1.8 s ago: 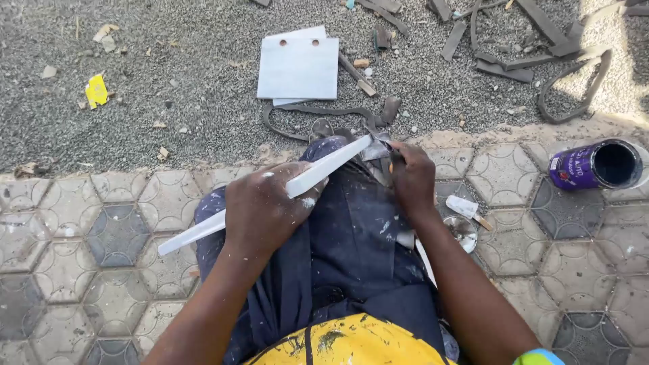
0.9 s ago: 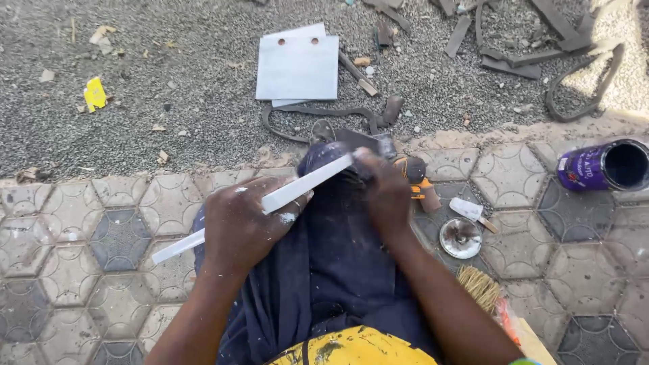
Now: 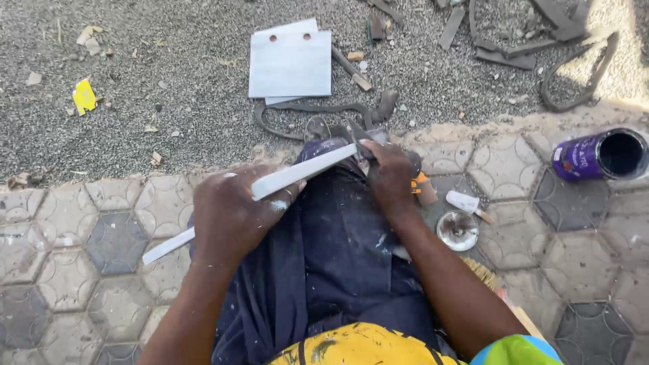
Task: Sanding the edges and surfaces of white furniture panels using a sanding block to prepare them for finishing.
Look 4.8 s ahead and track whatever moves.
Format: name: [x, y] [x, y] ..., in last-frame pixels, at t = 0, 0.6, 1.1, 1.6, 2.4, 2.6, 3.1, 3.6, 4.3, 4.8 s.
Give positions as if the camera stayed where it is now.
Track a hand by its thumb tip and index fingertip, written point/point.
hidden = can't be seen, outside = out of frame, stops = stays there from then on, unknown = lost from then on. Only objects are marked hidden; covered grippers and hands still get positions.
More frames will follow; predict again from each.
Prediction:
white panel with two hinge holes: [266, 188] [267, 188] [260, 192] [258, 193] [264, 197] [267, 202] [275, 197] [201, 231] [210, 233] [255, 163]
dark folded sandpaper: [362, 144] [323, 157] [377, 151] [356, 147] [312, 164] [330, 161] [312, 174] [290, 183] [279, 174] [408, 146]
left hand: [295, 188]/[283, 171] [295, 192]/[281, 171] [291, 189]/[281, 174] [287, 194]/[278, 178] [292, 199]/[280, 186] [296, 200]/[286, 188] [301, 200]/[290, 186] [288, 190]/[277, 179] [298, 189]/[284, 180] [192, 176]/[168, 153]
right hand: [371, 156]/[363, 144] [336, 181]/[312, 167] [385, 152]/[383, 147] [357, 164]/[350, 153] [323, 193]/[297, 182] [338, 181]/[323, 172] [323, 204]/[310, 190] [306, 218]/[271, 199] [298, 209]/[274, 192] [426, 138]/[417, 138]

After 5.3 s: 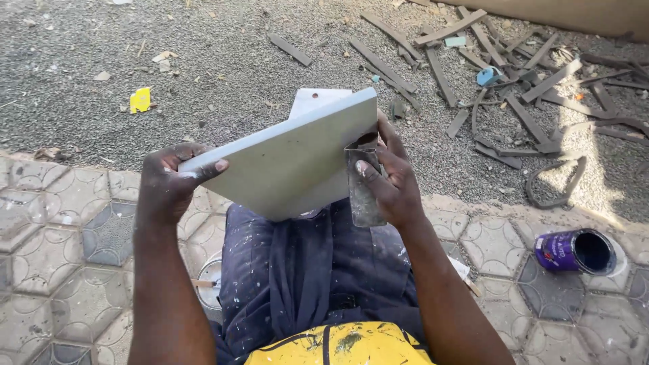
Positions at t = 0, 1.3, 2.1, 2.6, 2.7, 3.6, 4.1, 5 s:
white panel with two hinge holes: [289, 160] [230, 208] [315, 175] [314, 178] [315, 176] [320, 191] [315, 196] [309, 195]
dark folded sandpaper: [365, 186] [335, 168] [341, 161] [352, 174] [344, 164] [353, 176] [365, 185] [358, 179]
left hand: [226, 168]/[214, 160] [317, 186]/[316, 169] [320, 181]/[315, 175] [316, 186]/[313, 181] [319, 188]/[313, 181] [317, 180]/[299, 170] [311, 180]/[295, 164] [305, 176]/[290, 162]
right hand: [360, 163]/[349, 147] [330, 191]/[325, 181] [346, 186]/[339, 168] [359, 193]/[350, 177] [346, 188]/[337, 170] [360, 198]/[351, 182] [373, 205]/[368, 187] [362, 207]/[358, 186]

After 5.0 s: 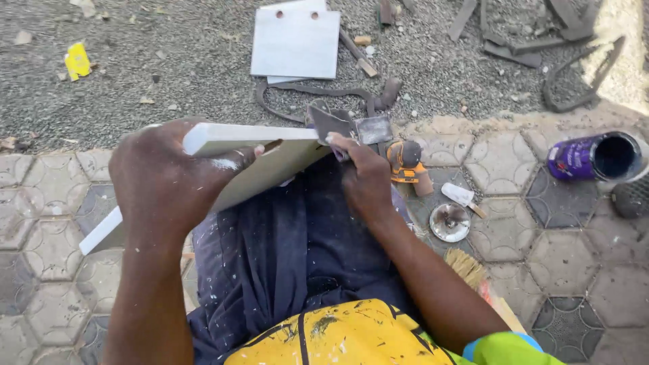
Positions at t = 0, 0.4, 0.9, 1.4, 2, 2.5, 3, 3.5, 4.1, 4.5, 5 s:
white panel with two hinge holes: [259, 174] [259, 177] [265, 176] [276, 175] [155, 217] [262, 177] [260, 175] [251, 179] [262, 166] [292, 185] [307, 189]
dark folded sandpaper: [332, 128] [345, 131] [345, 130] [314, 131] [256, 127] [356, 141] [344, 123] [406, 146] [339, 125] [334, 176] [361, 164]
left hand: [247, 152]/[223, 138] [248, 159]/[220, 143] [245, 168]/[222, 148] [265, 165]/[250, 143] [248, 151]/[237, 134] [263, 146]/[213, 110] [265, 137]/[215, 106] [234, 138]/[221, 116] [126, 117]/[150, 133] [216, 156]/[219, 150] [236, 148]/[234, 159]
right hand: [343, 160]/[333, 136] [357, 157]/[343, 138] [356, 164]/[340, 142] [327, 171]/[310, 138] [282, 156]/[253, 126] [371, 150]/[355, 127] [360, 151]/[345, 124] [409, 144]/[403, 137] [326, 155]/[316, 140] [322, 192]/[325, 159] [331, 161]/[360, 134]

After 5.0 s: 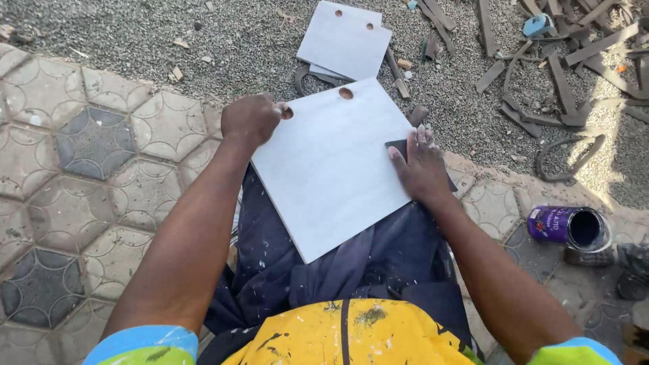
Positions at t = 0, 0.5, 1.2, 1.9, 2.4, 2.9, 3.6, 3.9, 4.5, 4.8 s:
white panel with two hinge holes: [335, 167] [355, 160] [352, 184] [358, 172] [370, 158] [359, 155] [360, 167] [363, 166] [362, 166] [357, 169]
dark folded sandpaper: [411, 160] [315, 196] [389, 118] [405, 123] [320, 165] [298, 162] [285, 189] [258, 121] [315, 195] [318, 149]
left hand: [278, 101]/[266, 112] [278, 97]/[276, 94] [284, 117]/[287, 110] [272, 82]/[285, 101] [280, 102]/[282, 96] [339, 181]/[329, 147] [296, 183]/[265, 157] [286, 119]/[272, 98] [347, 195]/[332, 162] [348, 146]/[329, 120]
right hand: [388, 148]/[413, 133] [269, 204]/[285, 168] [358, 103]/[372, 93] [407, 105]/[424, 96] [306, 176]/[331, 149] [351, 158]/[342, 151] [321, 93]/[333, 103] [324, 95]/[335, 106] [327, 90]/[338, 105] [340, 82]/[338, 88]

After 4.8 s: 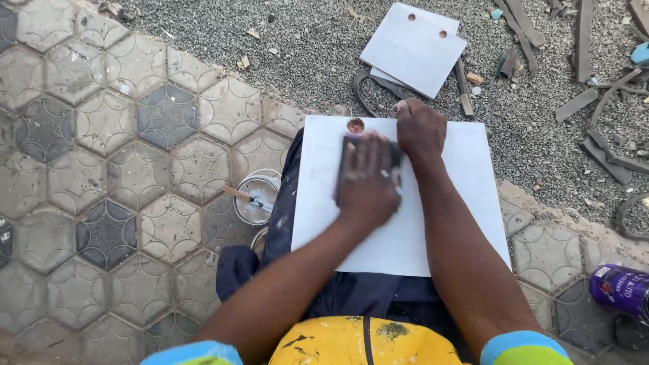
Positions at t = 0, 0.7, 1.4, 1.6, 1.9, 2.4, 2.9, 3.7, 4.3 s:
white panel with two hinge holes: [401, 195] [386, 197] [400, 182] [405, 195] [405, 195] [397, 188] [399, 194] [399, 193] [389, 195]
dark folded sandpaper: [367, 167] [371, 148] [350, 145] [384, 131] [403, 167] [475, 143] [444, 144] [389, 138] [430, 186]
left hand: [398, 171]/[384, 141] [404, 145]/[389, 120] [364, 149]/[369, 157] [377, 124]/[374, 97] [378, 164]/[367, 140] [362, 168]/[314, 145] [348, 157]/[320, 135] [327, 149]/[311, 123] [362, 122]/[340, 98]
right hand: [403, 105]/[399, 110] [462, 117]/[457, 121] [462, 114]/[468, 112] [438, 114]/[406, 108] [409, 163]/[402, 156] [454, 150]/[465, 114] [406, 136]/[419, 133] [349, 134]/[367, 120] [386, 176]/[405, 154]

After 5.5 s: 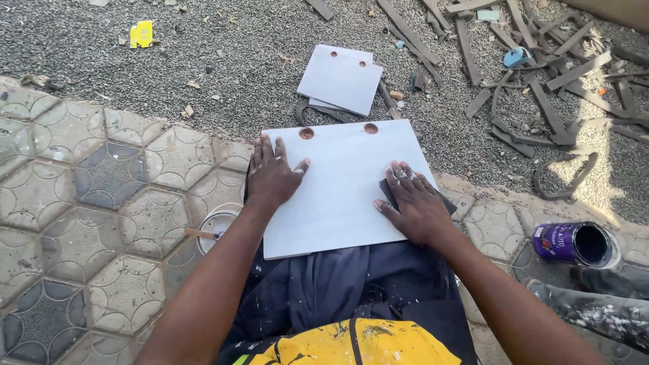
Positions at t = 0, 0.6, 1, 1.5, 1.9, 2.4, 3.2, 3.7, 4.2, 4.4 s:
white panel with two hinge holes: [347, 188] [344, 190] [347, 175] [345, 170] [355, 173] [349, 170] [343, 173] [341, 165] [343, 167] [349, 169]
dark folded sandpaper: [414, 198] [408, 187] [413, 190] [341, 187] [343, 186] [338, 185] [393, 184] [331, 199] [373, 190] [334, 198]
left hand: [307, 155]/[278, 139] [306, 156]/[279, 145] [313, 171]/[284, 157] [317, 145]/[299, 152] [330, 151]/[307, 159] [328, 138]/[314, 149] [310, 174]/[302, 165] [318, 157]/[303, 158] [323, 153]/[303, 164] [331, 148]/[307, 162]
right hand: [375, 202]/[388, 173] [369, 188]/[386, 164] [372, 185]/[388, 166] [306, 192]/[319, 174] [277, 228]/[286, 201] [352, 173]/[355, 173] [385, 204]/[392, 175] [314, 228]/[304, 197] [356, 209]/[348, 189] [306, 227]/[303, 200]

